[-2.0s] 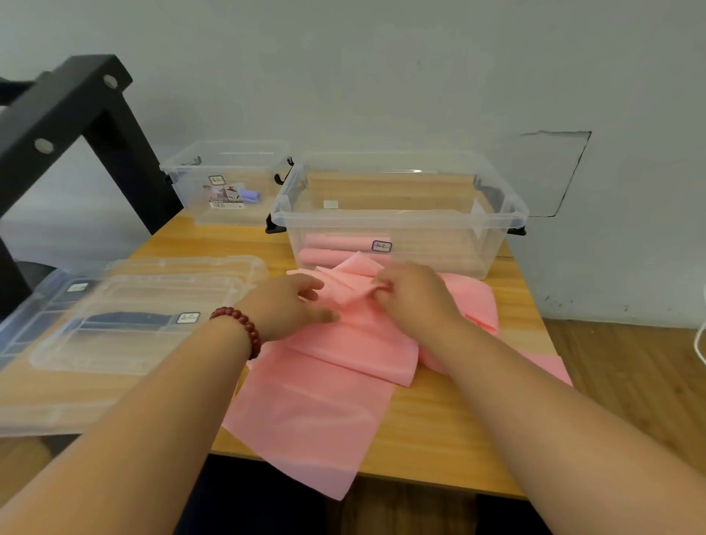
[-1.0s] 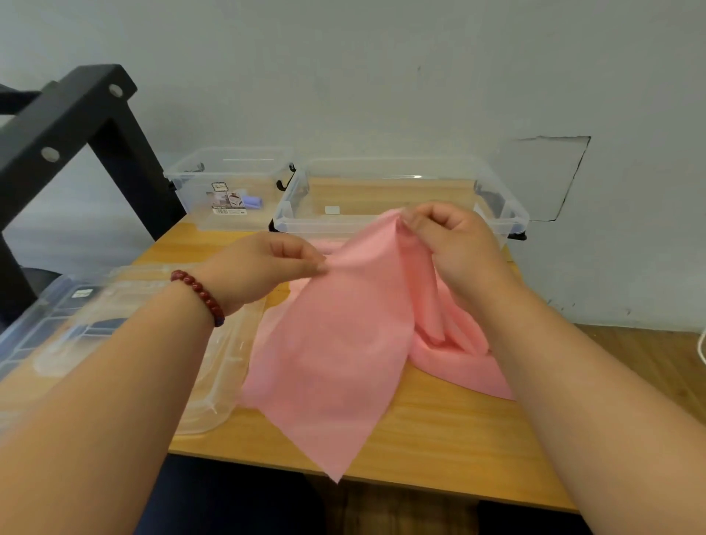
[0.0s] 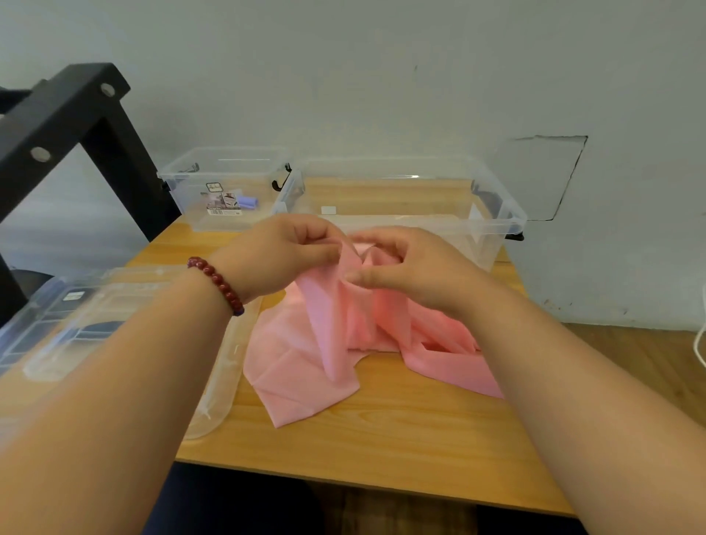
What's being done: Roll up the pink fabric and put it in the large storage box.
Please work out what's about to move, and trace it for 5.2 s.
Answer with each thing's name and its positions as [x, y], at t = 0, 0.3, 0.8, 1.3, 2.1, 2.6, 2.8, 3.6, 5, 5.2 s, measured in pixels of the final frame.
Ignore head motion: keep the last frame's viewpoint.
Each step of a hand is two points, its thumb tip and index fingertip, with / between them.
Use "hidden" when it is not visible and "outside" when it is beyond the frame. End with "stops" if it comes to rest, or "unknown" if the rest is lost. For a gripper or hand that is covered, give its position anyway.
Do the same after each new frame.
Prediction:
pink fabric strip: [375, 309] [364, 308] [392, 286] [413, 274] [420, 272] [421, 290] [420, 294] [416, 281] [417, 287] [408, 290]
left hand: [339, 249]/[352, 255] [346, 243]/[338, 247] [323, 222]/[320, 240] [348, 225]/[355, 227] [365, 175]/[362, 180] [360, 197]/[357, 227] [374, 223]/[360, 246] [365, 190]/[346, 188] [368, 194]/[338, 198] [354, 209]/[328, 223]
right hand: [345, 279]/[344, 242] [320, 244]/[336, 257] [394, 215]/[393, 218] [448, 173]/[433, 194] [437, 189]/[456, 195] [450, 204]/[466, 202] [453, 217]/[480, 217] [451, 188]/[465, 173] [452, 205]/[472, 210] [435, 228]/[451, 239]

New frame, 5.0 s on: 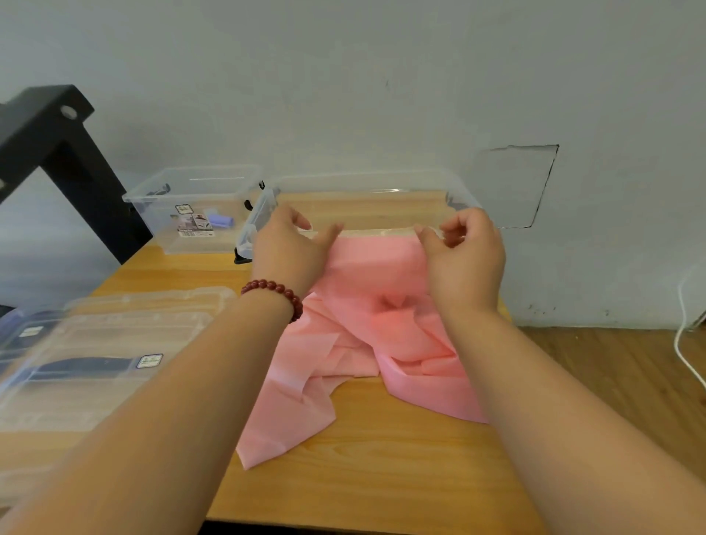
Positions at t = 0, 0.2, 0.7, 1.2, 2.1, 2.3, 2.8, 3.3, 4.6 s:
pink fabric strip: [392, 309] [382, 312] [381, 311] [378, 300] [376, 293] [377, 304] [373, 310] [370, 312] [365, 338]
left hand: [337, 215]/[306, 220] [322, 232]/[297, 246] [321, 231]/[330, 223] [322, 216]/[291, 211] [318, 222]/[314, 198] [323, 231]/[323, 224] [307, 246]/[312, 228] [319, 258]/[299, 238] [303, 286]/[292, 294]
right hand: [423, 224]/[442, 228] [407, 247]/[425, 257] [370, 273]/[383, 286] [419, 221]/[416, 194] [423, 220]/[423, 198] [410, 228]/[416, 225] [415, 239]/[426, 226] [397, 249]/[413, 228] [406, 278]/[428, 276]

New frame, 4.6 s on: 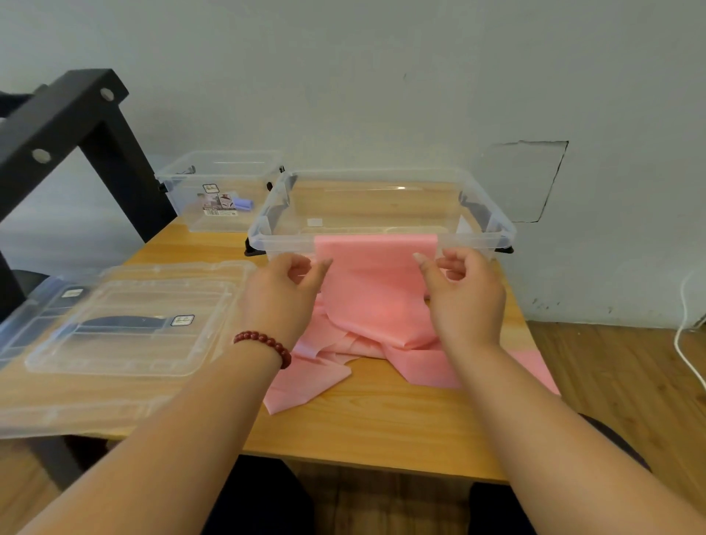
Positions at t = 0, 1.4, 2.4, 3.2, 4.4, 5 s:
pink fabric strip: [381, 303] [393, 300] [390, 287] [410, 273] [409, 266] [400, 274]
left hand: [327, 253]/[315, 263] [352, 260]/[336, 265] [354, 237]/[328, 242] [355, 235]/[358, 226] [352, 243]/[358, 253] [350, 235]/[357, 237]
right hand: [420, 249]/[439, 250] [434, 253]/[449, 260] [445, 228]/[480, 235] [430, 213]/[430, 194] [416, 244]/[416, 217] [404, 276]/[432, 294]

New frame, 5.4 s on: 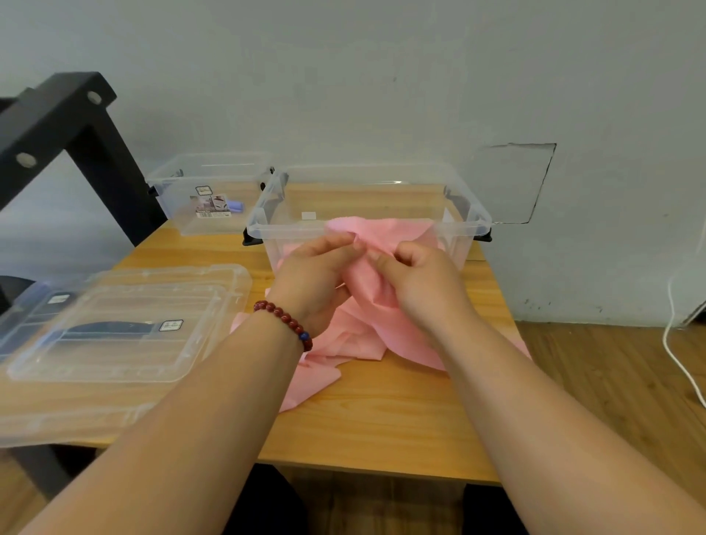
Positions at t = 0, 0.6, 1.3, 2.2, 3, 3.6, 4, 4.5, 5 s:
pink fabric strip: [375, 281] [351, 283] [340, 284] [332, 305] [336, 319] [319, 305] [324, 309] [363, 288] [373, 282]
left hand: [362, 245]/[362, 238] [338, 251]/[339, 260] [333, 287]/[337, 286] [289, 273]/[295, 283] [301, 279]/[314, 279] [287, 277]/[316, 270] [299, 235]/[281, 252] [319, 228]/[325, 235] [327, 218]/[327, 212]
right hand: [368, 248]/[386, 274] [361, 263]/[355, 285] [355, 280]/[352, 287] [371, 323]/[376, 337] [356, 284]/[351, 291] [324, 246]/[333, 259] [342, 236]/[340, 237] [421, 198]/[408, 210] [425, 197]/[422, 198]

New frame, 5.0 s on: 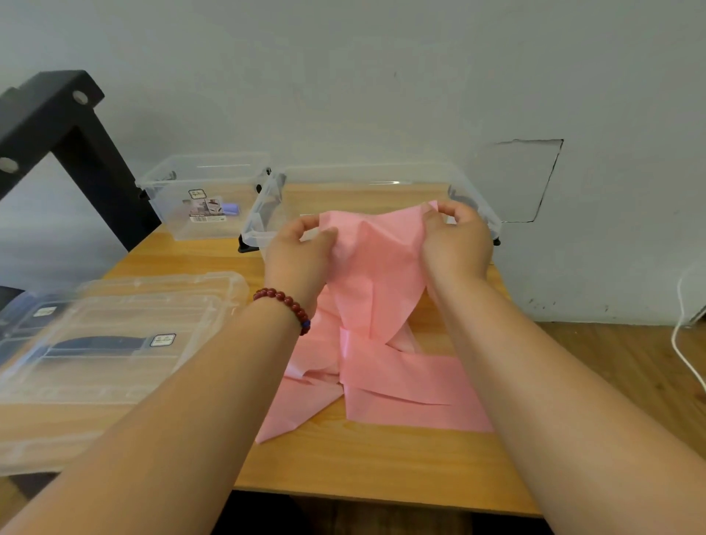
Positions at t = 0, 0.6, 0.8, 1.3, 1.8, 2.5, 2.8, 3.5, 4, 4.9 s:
pink fabric strip: [377, 292] [383, 299] [381, 276] [375, 281] [388, 281] [382, 286] [380, 272] [383, 284] [383, 291] [384, 293]
left hand: [328, 225]/[327, 218] [350, 271]/[349, 275] [325, 223]/[334, 225] [358, 245]/[304, 222] [339, 220]/[341, 233] [328, 226]/[334, 233] [338, 180]/[345, 212] [351, 220]/[358, 195] [346, 223]/[318, 237] [333, 212]/[352, 227]
right hand: [432, 201]/[429, 202] [434, 223]/[428, 244] [450, 199]/[443, 190] [386, 258]/[393, 272] [404, 209]/[387, 237] [377, 263]/[370, 258] [398, 186]/[389, 194] [399, 217]/[401, 197] [418, 223]/[446, 199] [391, 255]/[387, 252]

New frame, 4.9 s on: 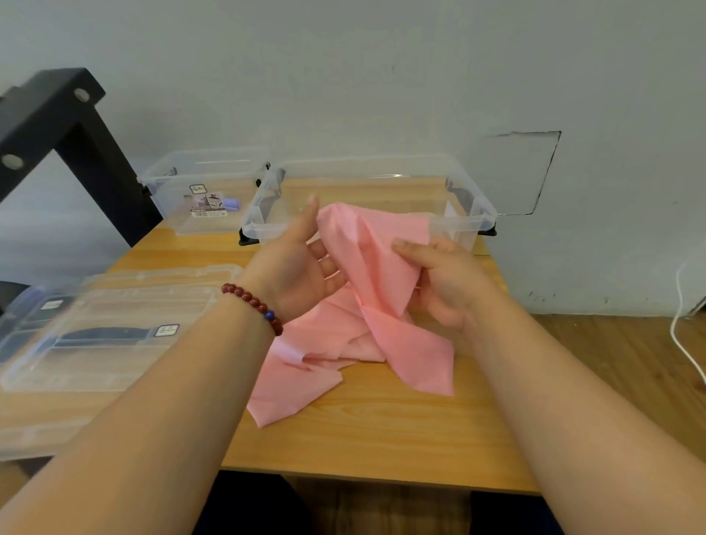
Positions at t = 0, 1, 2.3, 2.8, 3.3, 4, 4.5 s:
left hand: [330, 202]/[349, 217] [342, 236]/[320, 213] [342, 283]/[347, 294] [338, 296]/[334, 262] [363, 332]/[353, 306] [337, 349]/[349, 328] [332, 329]/[340, 348]
right hand: [387, 244]/[384, 242] [418, 229]/[451, 203] [412, 263]/[434, 257] [436, 273]/[429, 271] [424, 329]/[412, 320] [419, 359]/[415, 323] [431, 336]/[421, 328]

